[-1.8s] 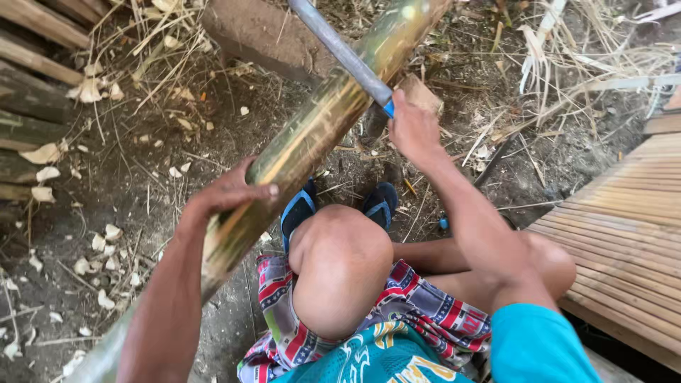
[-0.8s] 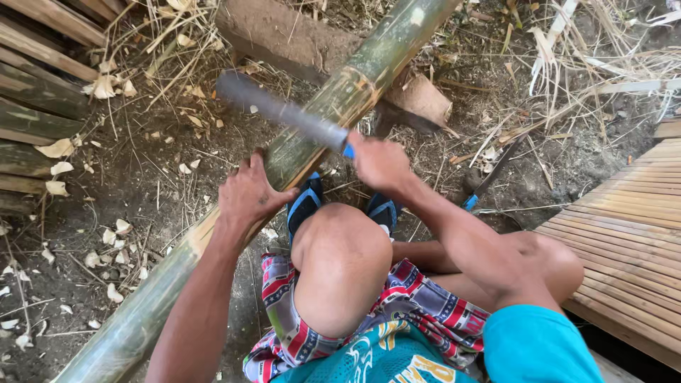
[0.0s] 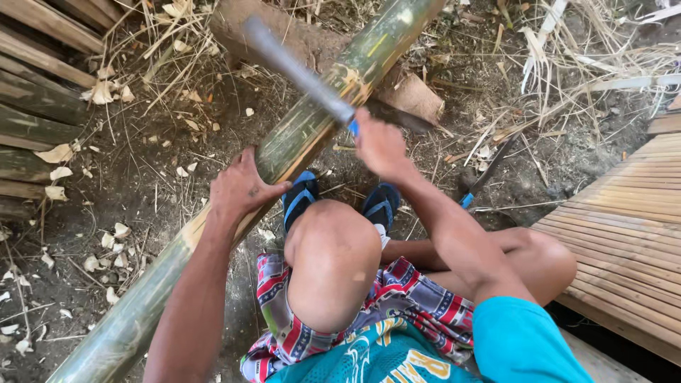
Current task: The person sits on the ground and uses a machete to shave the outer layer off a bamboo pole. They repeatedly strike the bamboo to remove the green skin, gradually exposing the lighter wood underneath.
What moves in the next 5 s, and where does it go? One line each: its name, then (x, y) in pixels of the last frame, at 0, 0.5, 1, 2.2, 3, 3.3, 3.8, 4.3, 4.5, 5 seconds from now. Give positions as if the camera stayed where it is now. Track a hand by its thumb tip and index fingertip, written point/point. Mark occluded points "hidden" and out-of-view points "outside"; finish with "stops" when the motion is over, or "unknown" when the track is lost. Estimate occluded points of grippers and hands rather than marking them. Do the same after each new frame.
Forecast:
machete with blue handle: (311, 85) (297, 95) (368, 60) (387, 45) (347, 62) (275, 134) (356, 57) (369, 52) (278, 103) (352, 61)
left hand: (290, 186)/(251, 145) (290, 186)/(250, 146) (288, 182)/(247, 145) (295, 198)/(263, 146) (275, 192)/(245, 138) (282, 189)/(243, 146) (286, 190)/(245, 142) (280, 188)/(245, 144) (278, 187)/(244, 144) (284, 192)/(247, 144)
right hand: (362, 141)/(362, 128) (364, 137)/(363, 127) (390, 115)/(398, 105) (408, 100)/(414, 87) (377, 123)/(387, 110) (352, 147)/(346, 139) (389, 111)/(395, 96) (386, 97)/(390, 88) (352, 135)/(348, 128) (386, 122)/(394, 107)

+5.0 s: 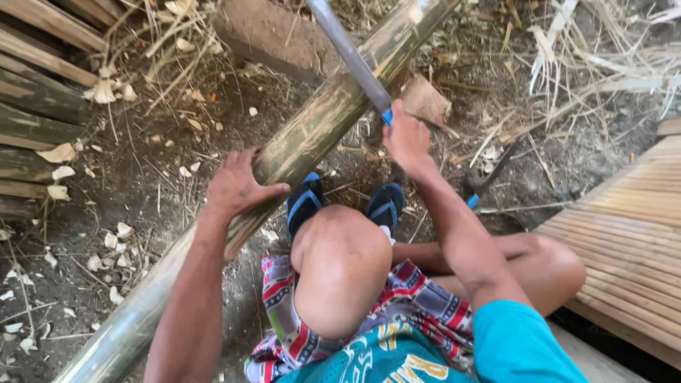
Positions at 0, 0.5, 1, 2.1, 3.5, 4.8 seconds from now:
machete with blue handle: (356, 64) (421, 48) (386, 50) (270, 114) (349, 52) (382, 42)
long bamboo pole: (279, 165) (286, 164) (290, 164) (273, 164) (281, 159) (282, 151)
right hand: (389, 124)/(397, 109) (423, 93)/(432, 83) (408, 97)/(411, 92) (337, 155)/(337, 136) (389, 100)/(392, 92) (415, 98)/(419, 83)

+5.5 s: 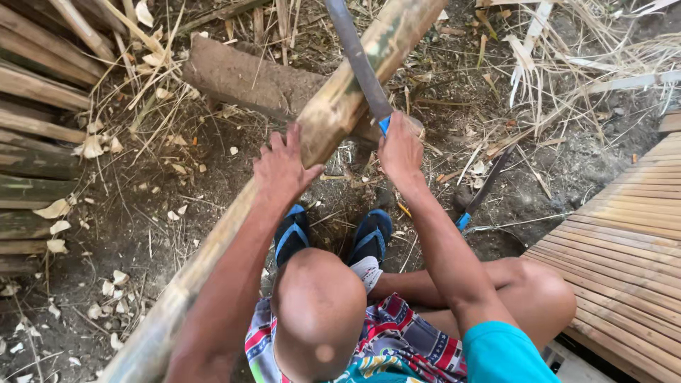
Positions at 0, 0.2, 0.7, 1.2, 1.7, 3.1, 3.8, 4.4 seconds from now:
machete with blue handle: (362, 69) (359, 63) (358, 51) (303, 98) (290, 108) (261, 130) (276, 111) (272, 151)
long bamboo pole: (287, 165) (301, 172) (312, 163) (288, 169) (263, 211) (255, 208) stops
left hand: (323, 163)/(290, 124) (336, 138)/(301, 117) (334, 118)/(336, 144) (232, 202)/(217, 200) (254, 216)/(246, 200) (267, 242)/(223, 200) stops
right hand: (384, 136)/(396, 117) (384, 137)/(396, 118) (376, 130)/(387, 109) (346, 152)/(353, 130) (317, 171)/(334, 153) (324, 169)/(328, 157) (336, 152)/(336, 143) (341, 152)/(345, 149)

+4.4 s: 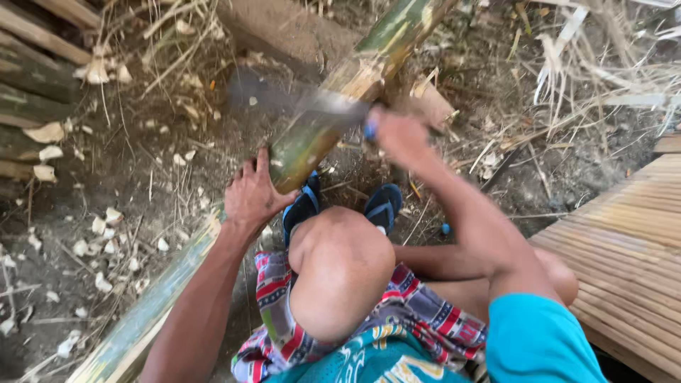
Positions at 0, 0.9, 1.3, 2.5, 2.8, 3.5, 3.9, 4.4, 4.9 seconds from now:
machete with blue handle: (315, 106) (333, 76) (385, 55) (346, 65) (472, 53) (409, 52) (378, 57) (399, 58) (357, 61)
long bamboo pole: (293, 160) (293, 162) (289, 168) (294, 167) (296, 166) (299, 162) (299, 165) (295, 173) (282, 170)
left hand: (297, 198)/(259, 145) (299, 199)/(266, 146) (288, 194)/(265, 147) (293, 191)/(268, 150) (297, 191)/(271, 145) (303, 197)/(269, 145) (306, 197)/(272, 146) (294, 181)/(274, 154) (284, 205)/(253, 155)
right hand: (383, 121)/(386, 118) (398, 117)/(401, 113) (410, 114)/(423, 95) (403, 117)/(402, 111) (452, 106)/(464, 99) (425, 100)/(429, 89) (416, 101)/(412, 83) (422, 118)/(431, 104) (381, 118)/(391, 112)

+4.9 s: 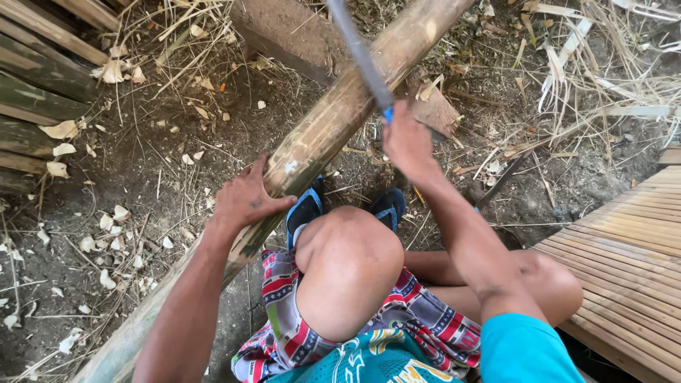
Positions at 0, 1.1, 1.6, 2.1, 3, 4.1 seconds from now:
machete with blue handle: (364, 64) (303, 126) (321, 91) (432, 53) (390, 54) (317, 86)
left hand: (291, 205)/(261, 155) (296, 197)/(263, 150) (294, 200)/(263, 153) (297, 203)/(264, 154) (302, 200)/(277, 160) (299, 195)/(267, 148)
right hand: (387, 120)/(398, 114) (371, 141)/(371, 139) (377, 126)/(378, 121) (419, 100)/(428, 89) (426, 107)/(431, 95) (376, 136)/(375, 124)

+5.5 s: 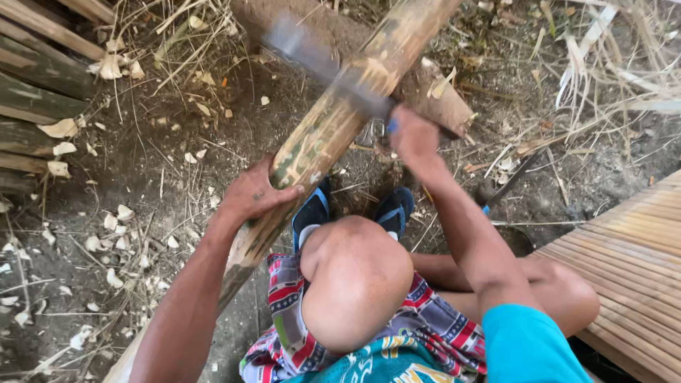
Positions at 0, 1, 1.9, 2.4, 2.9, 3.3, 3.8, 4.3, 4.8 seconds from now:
machete with blue handle: (343, 83) (369, 60) (341, 87) (334, 110) (383, 64) (375, 70) (370, 72) (319, 101) (345, 85)
long bamboo pole: (296, 170) (303, 175) (305, 172) (310, 177) (308, 180) (308, 184) (310, 181) (304, 183) (304, 177)
left hand: (299, 193)/(272, 158) (306, 207)/(273, 165) (308, 204)/(273, 164) (317, 208)/(284, 160) (291, 184)/(288, 185) (313, 210)/(278, 179) (312, 210)/(277, 173) (307, 204)/(283, 186) (304, 197)/(286, 179)
right hand: (394, 127)/(399, 118) (420, 103)/(420, 103) (399, 133)/(399, 126) (403, 122)/(406, 138) (423, 127)/(428, 114) (414, 134)/(422, 115) (419, 116)/(425, 111) (387, 140)/(385, 137) (410, 125)/(411, 119)

